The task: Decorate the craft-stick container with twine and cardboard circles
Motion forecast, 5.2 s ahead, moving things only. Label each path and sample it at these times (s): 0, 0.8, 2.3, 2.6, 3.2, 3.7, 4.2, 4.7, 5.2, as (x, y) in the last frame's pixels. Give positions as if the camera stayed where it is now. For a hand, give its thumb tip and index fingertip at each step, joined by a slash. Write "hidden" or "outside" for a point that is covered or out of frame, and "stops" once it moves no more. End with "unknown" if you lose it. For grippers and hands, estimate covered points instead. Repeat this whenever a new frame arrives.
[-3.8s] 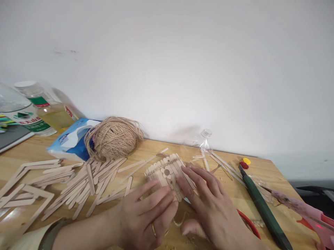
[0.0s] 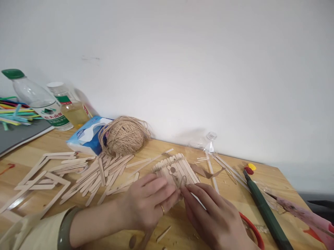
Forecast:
right hand: (189, 200)/(181, 190) (193, 208)/(184, 196) (188, 209)/(176, 199) (192, 212)/(178, 199) (191, 203)/(180, 191) (191, 203)/(180, 189) (191, 204)/(180, 190) (200, 206)/(188, 193) (191, 203)/(178, 191)

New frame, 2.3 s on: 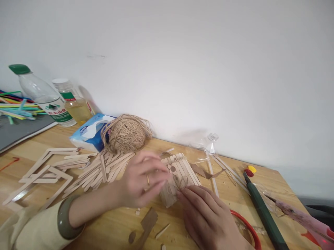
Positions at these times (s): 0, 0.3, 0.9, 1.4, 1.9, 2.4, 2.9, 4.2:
left hand: (165, 179)/(175, 177) (177, 195)/(181, 191) (173, 200)/(181, 194) (171, 200)/(180, 199) (166, 202)/(178, 198) (166, 202)/(178, 198) (168, 200)/(178, 200) (169, 189)/(174, 189)
right hand: (188, 207)/(176, 197) (192, 210)/(178, 198) (191, 202)/(180, 190) (191, 202)/(181, 188) (191, 203)/(180, 189) (199, 205)/(188, 192) (191, 202)/(179, 190) (189, 202)/(177, 191)

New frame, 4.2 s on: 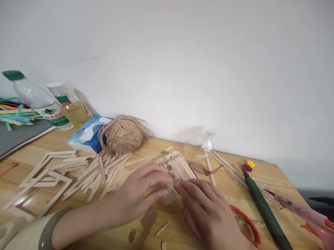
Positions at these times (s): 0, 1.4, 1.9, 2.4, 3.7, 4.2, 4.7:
left hand: (166, 187)/(170, 187) (175, 180)/(171, 184) unknown
right hand: (185, 198)/(174, 188) (187, 197)/(181, 194) (183, 196)/(176, 186) (190, 200)/(190, 202) (184, 191)/(180, 195) (183, 185)/(181, 193) (191, 191)/(188, 203)

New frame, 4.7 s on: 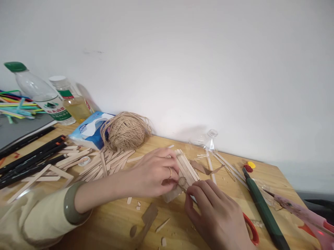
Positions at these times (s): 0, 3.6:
left hand: (178, 180)/(179, 183) (173, 191)/(176, 186)
right hand: (194, 189)/(191, 201) (191, 195)/(178, 187)

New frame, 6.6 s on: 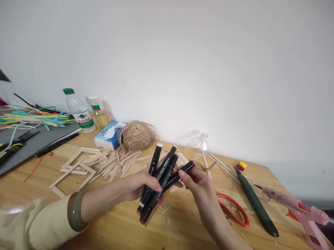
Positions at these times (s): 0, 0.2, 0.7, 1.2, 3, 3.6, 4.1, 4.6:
bunch of black markers: (157, 183) (153, 177) (152, 169) (145, 159) (139, 159) stops
black marker with orange ends: (173, 179) (183, 170) (180, 185) (184, 194) (182, 229) (183, 231) (196, 218) (211, 202)
black marker cap: hidden hidden hidden hidden hidden hidden (118, 191) (146, 146)
left hand: (160, 191)/(176, 179) (156, 183)/(169, 178) (154, 183)/(163, 172) (144, 162)/(146, 151) (162, 221)/(162, 217) (165, 218)/(164, 216) (156, 194)/(154, 187) (152, 145)/(154, 150)
right hand: (179, 168)/(176, 171) (192, 160)/(188, 163) (184, 163)/(179, 167) (181, 172)/(176, 174) (179, 248)/(170, 238) (176, 242)/(170, 243) unknown

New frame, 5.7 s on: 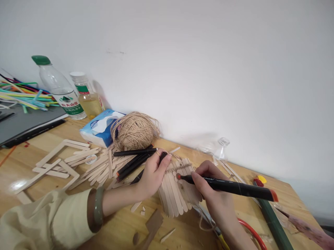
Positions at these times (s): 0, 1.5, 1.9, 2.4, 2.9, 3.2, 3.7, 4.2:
black marker with orange ends: (229, 187) (232, 193) (233, 193) (234, 192) (234, 194) (236, 195) stops
left hand: (170, 154)/(169, 162) (168, 160)/(170, 166) stops
right hand: (192, 169)/(199, 183) (194, 173)/(200, 188) (195, 175)/(200, 190) (195, 173)/(200, 188) (196, 172)/(201, 188) stops

